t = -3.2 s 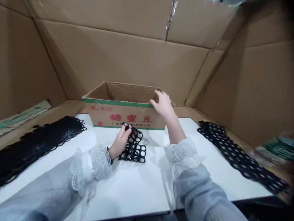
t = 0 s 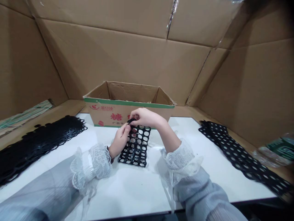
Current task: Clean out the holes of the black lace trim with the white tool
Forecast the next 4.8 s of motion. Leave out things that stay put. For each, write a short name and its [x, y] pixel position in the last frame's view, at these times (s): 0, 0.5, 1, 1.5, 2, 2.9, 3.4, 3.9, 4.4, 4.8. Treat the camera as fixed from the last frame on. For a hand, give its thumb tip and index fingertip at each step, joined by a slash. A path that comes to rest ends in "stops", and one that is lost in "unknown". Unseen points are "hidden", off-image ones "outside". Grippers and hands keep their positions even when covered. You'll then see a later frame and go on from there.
left hand: [130, 126]/[134, 128] [131, 126]/[131, 128] [133, 129]/[130, 133] [128, 129]/[130, 130] [133, 128]/[133, 127] [131, 129]/[133, 131] [128, 127]/[128, 130] [131, 126]/[131, 127] [133, 128]/[134, 128] [129, 126]/[130, 126]
right hand: [133, 124]/[132, 123] [131, 125]/[126, 124] [154, 87]/[148, 93] [144, 100]/[142, 101] [136, 122]/[132, 121] [163, 85]/[161, 79] [134, 125]/[133, 122] [131, 121]/[131, 124] [159, 89]/[157, 89] [135, 118]/[133, 117]

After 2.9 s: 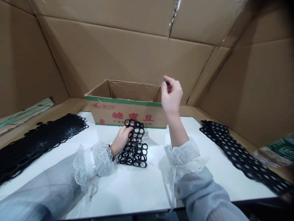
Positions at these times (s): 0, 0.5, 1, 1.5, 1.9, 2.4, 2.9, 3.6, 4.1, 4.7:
black lace trim with large open holes: [133, 144] [132, 143] [132, 144] [132, 142] [132, 141] [132, 141] [131, 131] [113, 130] [110, 106] [113, 107]
small black ring: hidden hidden hidden hidden hidden hidden [134, 97] [159, 71] [137, 74] [135, 75]
left hand: [132, 127]/[133, 129] [129, 125]/[129, 129] [132, 124]/[131, 125] [133, 126]/[134, 126] [130, 124]/[131, 125] [134, 123]/[135, 122] [130, 112]/[131, 114] [133, 92]/[133, 97] [116, 74]/[123, 65] [130, 78]/[129, 82]
right hand: [164, 83]/[163, 77] [135, 123]/[134, 120] [132, 120]/[132, 122] [160, 88]/[158, 87] [136, 116]/[133, 115] [136, 113]/[139, 120] [136, 95]/[132, 97] [168, 65]/[153, 69] [140, 72]/[135, 77] [139, 73]/[134, 77]

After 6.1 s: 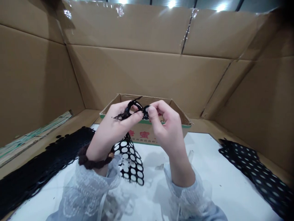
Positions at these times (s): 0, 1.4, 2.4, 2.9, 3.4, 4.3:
black lace trim with large open holes: [127, 146] [113, 129] [93, 117] [71, 137] [32, 159] hidden
pile of black lace trims: [46, 161] [46, 161] [46, 161] [46, 161] [46, 161] [30, 170]
small black ring: [147, 110] [158, 103] hidden hidden hidden hidden
left hand: [145, 112]/[142, 116] [116, 95]/[118, 101] [55, 102]/[52, 97] [1, 153]/outside outside [68, 145]/[65, 141]
right hand: [151, 109]/[148, 115] [155, 107]/[157, 100] [137, 119]/[135, 117] [120, 118]/[115, 119] [83, 125]/[82, 122] [85, 133]/[87, 129]

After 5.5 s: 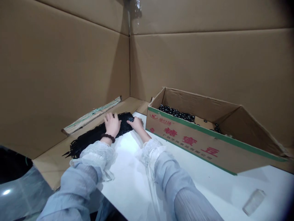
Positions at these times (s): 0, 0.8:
left hand: [121, 121]/[118, 115] [115, 116]/[117, 117]
right hand: [127, 121]/[131, 120] [130, 115]/[129, 118]

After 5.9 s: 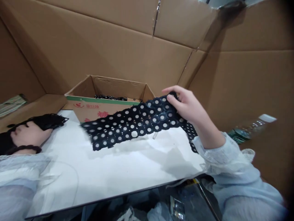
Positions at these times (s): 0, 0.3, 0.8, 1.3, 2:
black lace trim with small round holes: [136, 122] [141, 149] [160, 107] [137, 136] [143, 138]
right hand: [168, 97]/[162, 94] [159, 129]/[156, 130] [167, 85]/[167, 81] [148, 104]/[144, 97] [166, 131]/[160, 130]

